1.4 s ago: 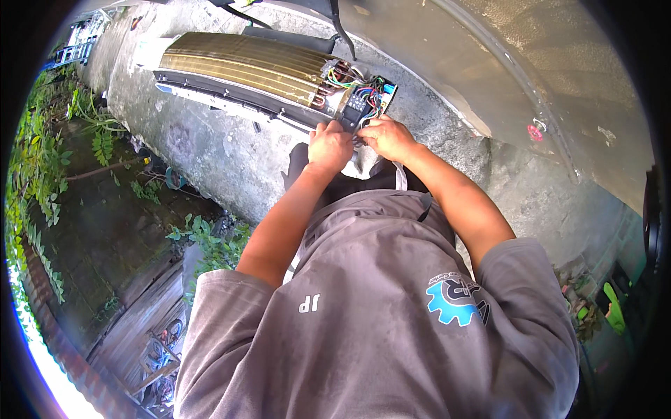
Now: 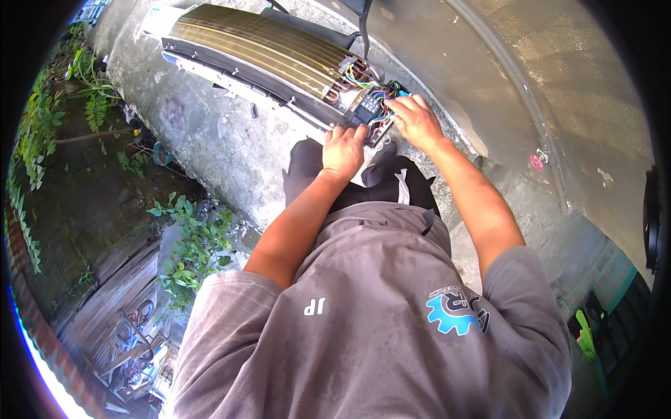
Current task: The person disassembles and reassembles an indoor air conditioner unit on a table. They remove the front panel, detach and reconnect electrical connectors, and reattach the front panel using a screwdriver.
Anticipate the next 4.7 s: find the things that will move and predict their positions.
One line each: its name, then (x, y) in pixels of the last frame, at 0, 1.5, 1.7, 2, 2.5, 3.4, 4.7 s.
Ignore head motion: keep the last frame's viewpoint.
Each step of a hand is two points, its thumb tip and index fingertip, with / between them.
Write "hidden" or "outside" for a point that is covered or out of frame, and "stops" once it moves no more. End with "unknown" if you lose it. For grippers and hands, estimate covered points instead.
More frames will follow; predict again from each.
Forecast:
left hand: (357, 144)/(364, 128) (372, 142)/(379, 122) (371, 144)/(378, 123) (372, 140)/(377, 121) (373, 141)/(378, 122) (372, 142)/(379, 123) (380, 97)/(382, 95)
right hand: (393, 119)/(388, 105) (388, 107)/(394, 99) (388, 104)/(400, 87) (394, 104)/(400, 92) (389, 101)/(396, 102) (393, 106)/(403, 81) (395, 96)/(404, 93)

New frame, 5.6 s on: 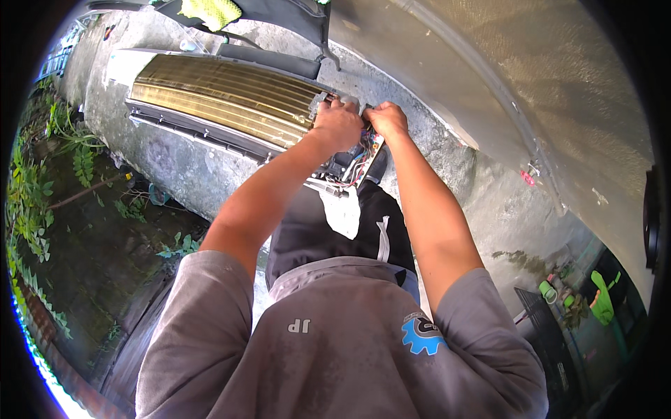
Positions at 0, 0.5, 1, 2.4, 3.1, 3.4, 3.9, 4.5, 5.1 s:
left hand: (352, 131)/(352, 125) (366, 141)/(356, 129) (371, 139)/(359, 129) (269, 187)/(263, 181) (257, 267)/(259, 262) (275, 316)/(274, 316) (284, 286)/(282, 283) (262, 308)/(263, 305) (222, 243)/(220, 231)
right hand: (364, 115)/(373, 116) (371, 120)/(372, 112) (381, 125)/(377, 116) (427, 172)/(426, 169) (383, 269)/(386, 262) (403, 286)/(406, 280) (435, 265)/(435, 259) (415, 268)/(416, 264) (255, 183)/(264, 186)

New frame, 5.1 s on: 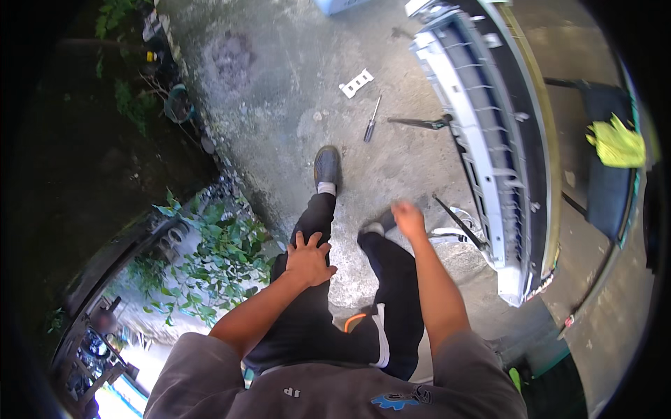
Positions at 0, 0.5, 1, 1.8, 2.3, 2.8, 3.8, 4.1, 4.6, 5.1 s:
indoor air conditioner unit: (501, 147) (501, 147) (501, 147) (501, 147) (437, 152) (433, 168) (459, 210) (447, 218) (426, 214) (426, 219)
white slotted plastic bracket: (356, 84) (359, 84) (334, 139) (468, 319) (539, 288) (546, 280) (562, 262) (555, 267) (562, 264) (578, 250)
left hand: (333, 266)/(326, 244) (306, 237)/(299, 224) (307, 238)/(301, 224) (438, 285)/(438, 283) (331, 38)/(344, 58) (354, 24)/(366, 35) (292, 150)/(300, 153) (301, 175)/(307, 181) (314, 170)/(320, 178) (319, 170)/(325, 181)
right hand: (392, 205)/(398, 214) (354, 99)/(360, 105) (339, 155)/(345, 149) (435, 310)/(428, 296) (518, 275)/(514, 269) (532, 262)/(527, 258) (541, 274)/(534, 268) (540, 286)/(531, 277) (545, 296)/(539, 292) (560, 273)/(557, 271)

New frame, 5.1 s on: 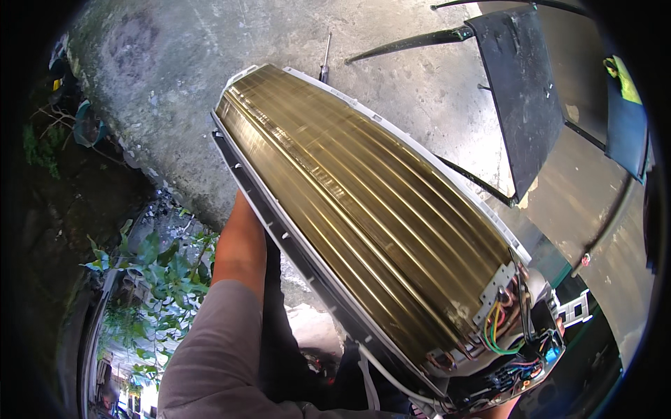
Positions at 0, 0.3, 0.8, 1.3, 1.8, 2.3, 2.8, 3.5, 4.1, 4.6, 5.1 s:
indoor air conditioner unit: (372, 225) (353, 265) (342, 410) outside outside outside hidden hidden outside (218, 240) (213, 212)
white slotted plastic bracket: (574, 310) (573, 348) hidden (508, 389) outside outside outside outside outside outside outside
dark-handled screwdriver: (326, 61) (326, 61) (326, 61) (326, 61) (326, 61) (326, 61) (326, 61) (326, 61) (326, 61) (326, 61) (311, 69)
left hand: (243, 158)/(257, 163) (187, 181)/(196, 183) outside unknown
right hand: (543, 321)/(544, 306) (536, 347)/(545, 316) unknown

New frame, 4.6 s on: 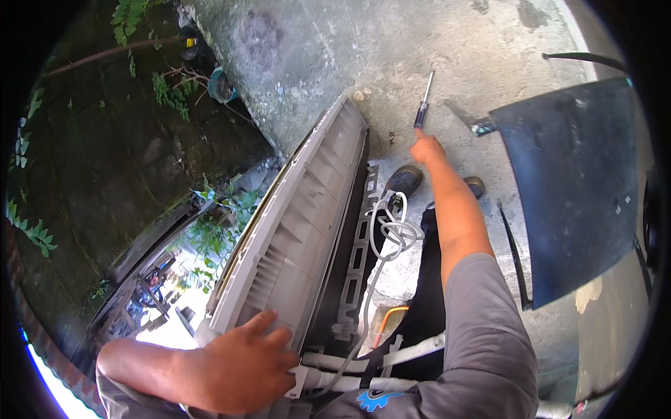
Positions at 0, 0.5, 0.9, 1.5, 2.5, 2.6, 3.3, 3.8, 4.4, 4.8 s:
indoor air conditioner unit: (299, 241) (301, 223) (309, 286) (305, 314) (258, 358) (258, 358) (286, 338) (281, 328) (290, 326) (290, 326)
white slotted plastic bracket: (297, 380) (299, 376) (294, 378) (292, 380) (266, 372) (266, 372) (264, 358) (260, 351) (262, 359) (262, 359)
dark-handled screwdriver: (424, 104) (425, 102) (399, 199) (634, 268) outside outside (402, 416) (354, 357) (391, 373) (408, 392)
small metal screw: hidden hidden hidden (622, 197) (356, 259) (352, 261) hidden hidden hidden (334, 315)
left hand: (275, 389)/(280, 381) (274, 394)/(285, 385) (271, 381)/(282, 365) (290, 365)/(306, 348) (323, 344)/(354, 311) (322, 344)/(349, 319) (306, 342)/(317, 334) (315, 336)/(316, 328) (322, 347)/(325, 336) (335, 336)/(343, 328)
right hand: (416, 146)/(419, 130) (414, 132)/(416, 120) (405, 199)/(401, 178) (627, 278)/(633, 263) outside/(464, 405) outside/(460, 404) (417, 408)/(419, 395) (390, 358)/(391, 343) (411, 371)/(417, 354) (415, 376)/(419, 345)

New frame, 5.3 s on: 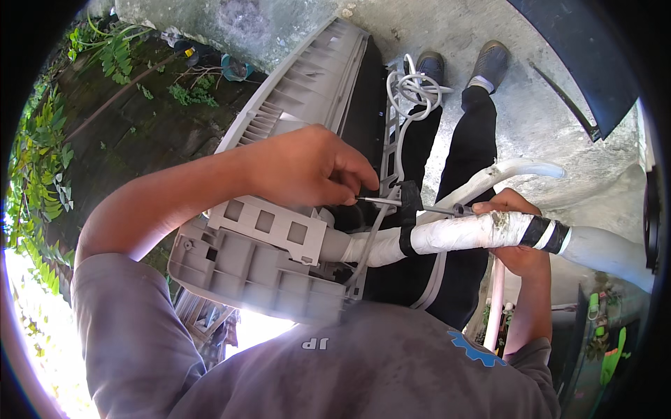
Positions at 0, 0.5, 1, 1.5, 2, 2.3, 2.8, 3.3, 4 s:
indoor air conditioner unit: (296, 189) (299, 185) (297, 180) (296, 177) (295, 177) (292, 178) (291, 176) (292, 180) (293, 174)
dark-handled screwdriver: (440, 211) (390, 230) (385, 233) (387, 234) (389, 233) (392, 233) (394, 228) stops
small metal screw: (358, 198) (327, 227) (323, 224) (321, 221) hidden hidden hidden hidden hidden
left hand: (346, 201)/(364, 189) (303, 219)/(340, 213) (303, 222)/(334, 206) (302, 223)/(329, 210) (309, 229)/(331, 218) (338, 227)/(334, 221) stops
right hand: (475, 240)/(476, 211) (458, 253)/(452, 238) (445, 256)/(440, 242) (435, 257)/(436, 241) (441, 251)/(444, 231) (448, 248)/(455, 234) (461, 248)/(464, 232) (471, 233)/(464, 225) (462, 238)/(468, 217)

